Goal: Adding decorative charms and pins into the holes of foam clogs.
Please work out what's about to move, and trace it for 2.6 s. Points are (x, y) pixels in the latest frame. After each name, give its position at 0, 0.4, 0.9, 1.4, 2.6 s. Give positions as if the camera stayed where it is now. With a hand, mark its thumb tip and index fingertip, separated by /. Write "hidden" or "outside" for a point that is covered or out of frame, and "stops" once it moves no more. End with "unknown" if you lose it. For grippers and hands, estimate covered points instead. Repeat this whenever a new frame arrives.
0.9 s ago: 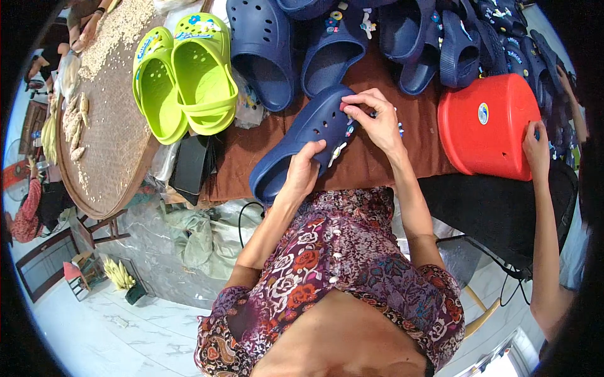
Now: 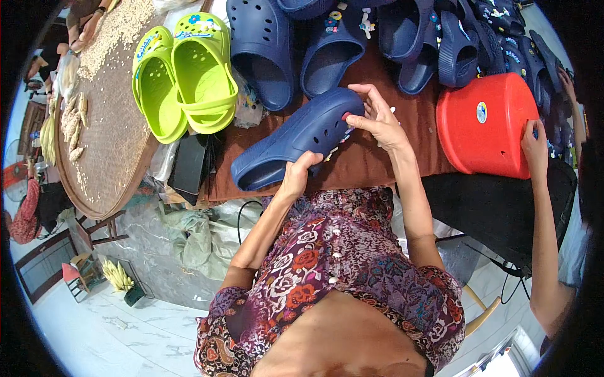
small red charm: (346, 117) (342, 117) (323, 101) (316, 99) (332, 105)
blue flower charm: hidden hidden (380, 123) (374, 123) (329, 118)
left hand: (316, 157)/(322, 139) (314, 155)/(320, 137) (294, 132)/(305, 119) (288, 130)/(299, 119) (314, 139)/(319, 129)
right hand: (345, 119)/(349, 88) (342, 118)/(347, 89) (342, 108)/(346, 92) (384, 129)/(386, 122) (338, 119)/(335, 114)

